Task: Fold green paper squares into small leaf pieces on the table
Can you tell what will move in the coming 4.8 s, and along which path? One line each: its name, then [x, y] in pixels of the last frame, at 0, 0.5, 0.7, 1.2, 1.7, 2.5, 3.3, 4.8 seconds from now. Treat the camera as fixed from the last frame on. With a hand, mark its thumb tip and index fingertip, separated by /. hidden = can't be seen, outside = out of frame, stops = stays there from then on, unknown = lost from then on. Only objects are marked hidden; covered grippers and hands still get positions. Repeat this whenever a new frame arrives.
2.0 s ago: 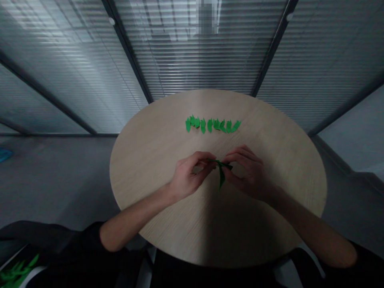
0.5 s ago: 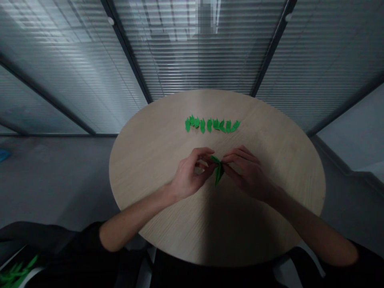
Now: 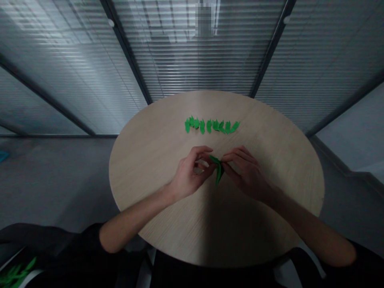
green folded paper: [219, 168] [219, 169] [219, 168] [219, 168] [219, 169] [219, 165] [218, 167] [217, 160]
left hand: [214, 166]/[212, 152] [214, 168]/[214, 157] [213, 167]/[214, 156] [213, 167]/[214, 156] [214, 168]/[214, 157] [215, 166]/[215, 161] [212, 165]/[216, 167] [218, 165]/[214, 157]

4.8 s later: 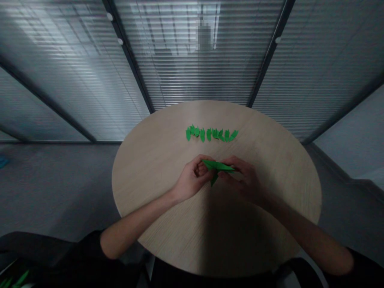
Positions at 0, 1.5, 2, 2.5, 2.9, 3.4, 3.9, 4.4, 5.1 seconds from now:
left hand: [218, 173]/[214, 165] [211, 174]/[211, 164] [208, 166]/[203, 154] [211, 166]/[208, 151] [217, 169]/[208, 153] [216, 170]/[211, 155] [215, 174]/[209, 156] [215, 165]/[208, 152] [211, 159]/[204, 157]
right hand: [220, 172]/[220, 168] [221, 174]/[219, 167] [227, 174]/[217, 167] [226, 170]/[216, 170] [224, 172]/[219, 157] [228, 157]/[216, 164] [216, 173]/[217, 170] [219, 166]/[221, 163] [226, 172]/[230, 163]

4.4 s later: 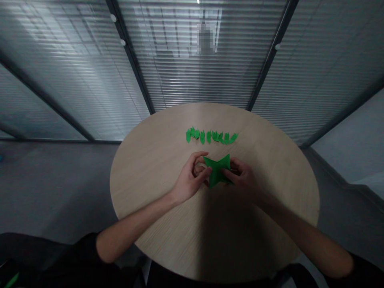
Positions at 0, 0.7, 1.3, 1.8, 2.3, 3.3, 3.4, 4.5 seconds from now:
left hand: [215, 168]/[208, 155] [211, 162]/[203, 160] [212, 174]/[213, 166] [209, 174]/[212, 170] [211, 173]/[210, 168] [212, 175]/[214, 175] [212, 175]/[214, 175] [207, 177]/[212, 163]
right hand: [219, 169]/[220, 166] [226, 175]/[230, 166] [228, 171]/[225, 170] [228, 175]/[222, 173] [229, 174]/[228, 169] [225, 175]/[219, 173] [224, 175]/[219, 174] [225, 176]/[221, 171]

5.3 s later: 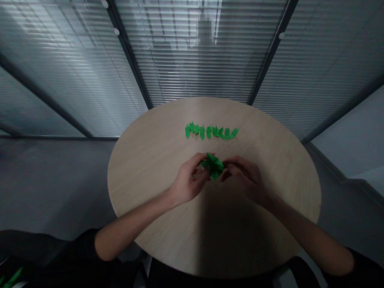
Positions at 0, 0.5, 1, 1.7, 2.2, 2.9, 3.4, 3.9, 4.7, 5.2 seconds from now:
green folded paper: [214, 166] [218, 170] [218, 169] [222, 166] [222, 167] [221, 167] [221, 172] stops
left hand: [209, 169]/[215, 157] [212, 169]/[216, 156] [215, 165]/[208, 165] [212, 163]/[209, 159] [210, 174]/[216, 171] [209, 172]/[215, 169] [211, 176]/[216, 174] [213, 176]/[216, 172] [215, 177]/[217, 176] [214, 177]/[218, 173]
right hand: [226, 167]/[221, 166] [224, 167]/[224, 167] [225, 167]/[224, 165] [229, 164]/[227, 163] [228, 165]/[227, 163] [226, 173]/[222, 170] [226, 178]/[221, 177] [223, 176]/[221, 173] stops

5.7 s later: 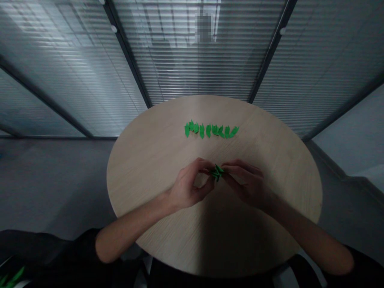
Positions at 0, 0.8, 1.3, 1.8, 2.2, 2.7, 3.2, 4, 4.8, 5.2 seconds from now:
left hand: [212, 178]/[216, 170] [212, 171]/[217, 168] [215, 182]/[218, 175] [211, 172]/[213, 172] [215, 175]/[214, 166] [216, 174]/[215, 173] [216, 176]/[217, 175] [215, 179]/[219, 176] [216, 179]/[219, 177] [217, 182]/[221, 180]
right hand: [223, 175]/[217, 172] [224, 171]/[220, 169] [224, 173]/[226, 168] [223, 180]/[220, 169] [224, 172]/[222, 172] [224, 173]/[222, 175] [224, 175]/[222, 176] [225, 177]/[221, 177] [224, 180]/[221, 178] [225, 182]/[222, 181]

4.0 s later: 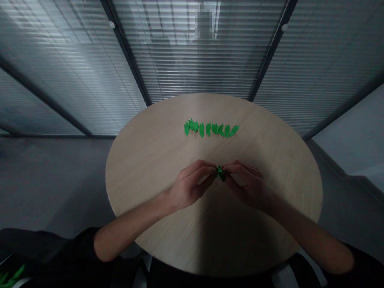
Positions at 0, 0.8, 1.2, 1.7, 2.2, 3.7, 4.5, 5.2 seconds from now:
left hand: [215, 178]/[219, 176] [215, 179]/[219, 176] [216, 182]/[220, 179] [217, 179]/[219, 178] [215, 181]/[220, 178] [217, 181]/[214, 182] [219, 175]/[214, 174] [218, 165]/[210, 172]
right hand: [224, 176]/[220, 176] [224, 179]/[220, 177] [225, 181]/[222, 180] [224, 180]/[220, 178] [223, 178]/[221, 178] [220, 175]/[224, 174] [218, 171]/[223, 176] [217, 173]/[220, 181]

